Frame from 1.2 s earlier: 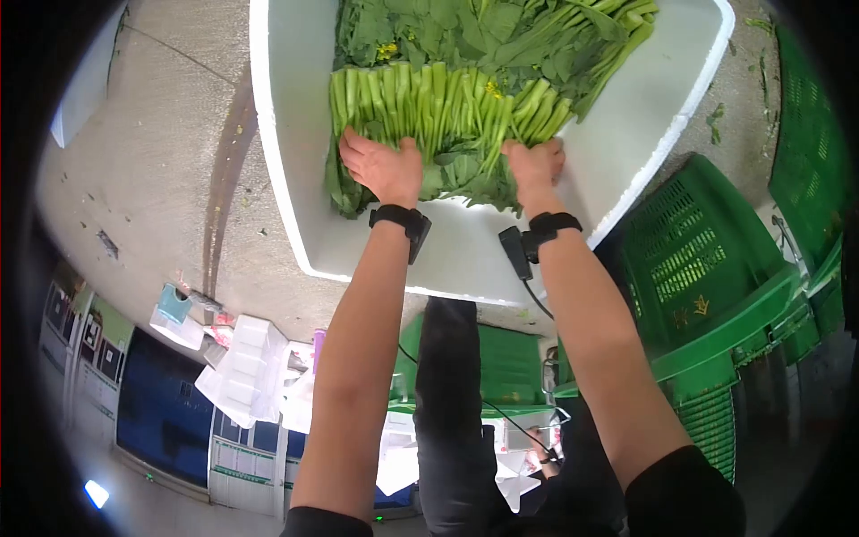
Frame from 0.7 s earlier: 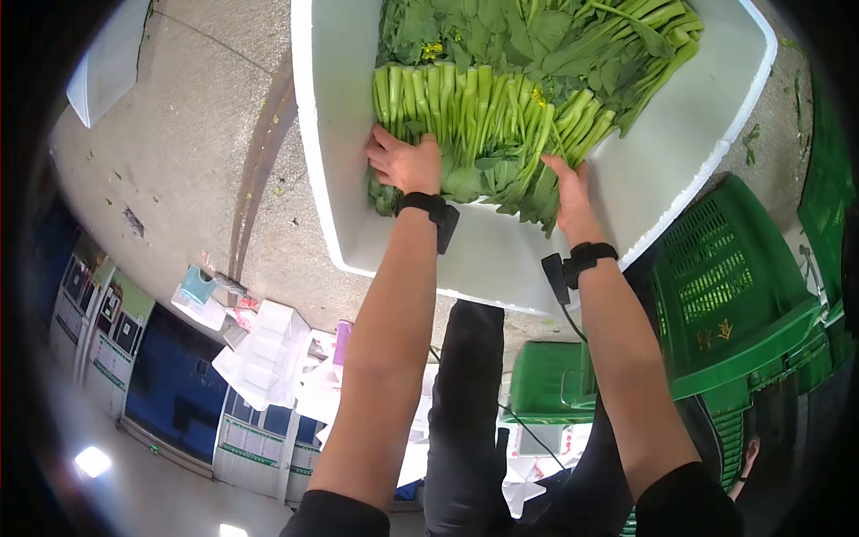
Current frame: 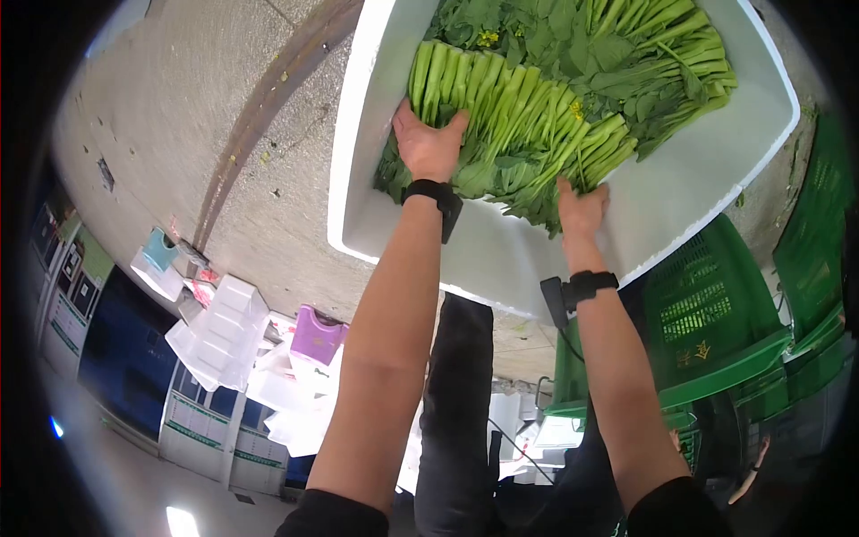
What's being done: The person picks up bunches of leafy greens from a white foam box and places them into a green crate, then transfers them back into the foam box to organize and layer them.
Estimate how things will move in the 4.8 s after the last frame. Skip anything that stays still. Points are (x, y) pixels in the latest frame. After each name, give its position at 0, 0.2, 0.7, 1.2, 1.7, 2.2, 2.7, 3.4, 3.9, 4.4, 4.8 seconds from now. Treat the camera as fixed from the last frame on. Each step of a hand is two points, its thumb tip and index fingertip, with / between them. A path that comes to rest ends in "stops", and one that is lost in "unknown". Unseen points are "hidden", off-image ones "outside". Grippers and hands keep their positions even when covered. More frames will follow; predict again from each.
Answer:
bunch of leafy greens: (507, 128) (505, 126) (488, 134) (494, 137) (501, 129) (503, 136) (500, 135) (490, 135) (511, 133) (514, 140) (508, 141)
left hand: (469, 114)/(404, 96) (474, 114)/(406, 96) (478, 122)/(410, 104) (476, 127)/(413, 107) (479, 128)/(418, 110) (480, 127)/(421, 112) (476, 120)/(410, 98) (491, 136)/(415, 112) (461, 146)/(415, 106) (462, 141)/(451, 137) (461, 139)/(450, 134)
right hand: (567, 179)/(602, 181) (557, 150)/(584, 132) (437, 76)/(444, 39) (446, 78)/(459, 49) (451, 46)/(464, 44) (454, 80)/(455, 69) (495, 41)/(506, 40) outside (562, 194)/(600, 186) (586, 183)/(578, 184) (569, 196)/(583, 193)

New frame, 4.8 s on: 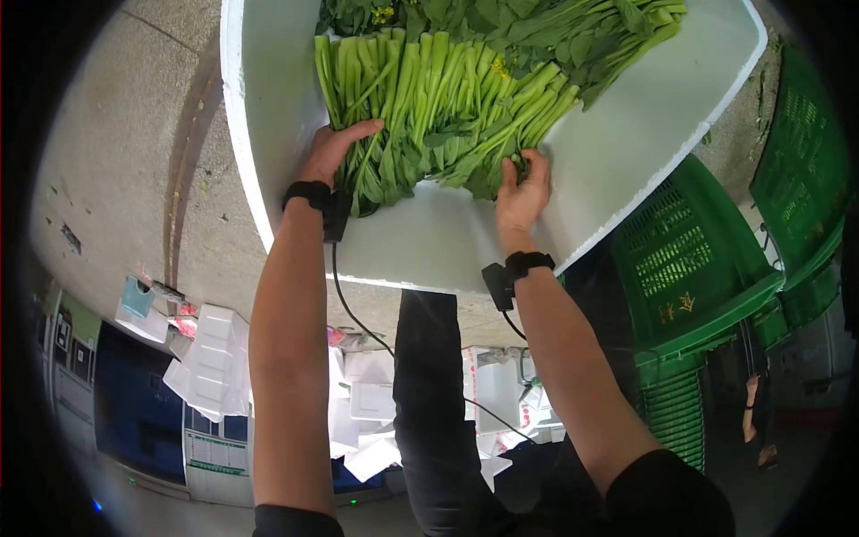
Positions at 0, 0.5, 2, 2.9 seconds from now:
right hand: (511, 160)/(527, 154) (757, 217)/(776, 216) (764, 176)/(800, 186) (501, 144)/(490, 140)

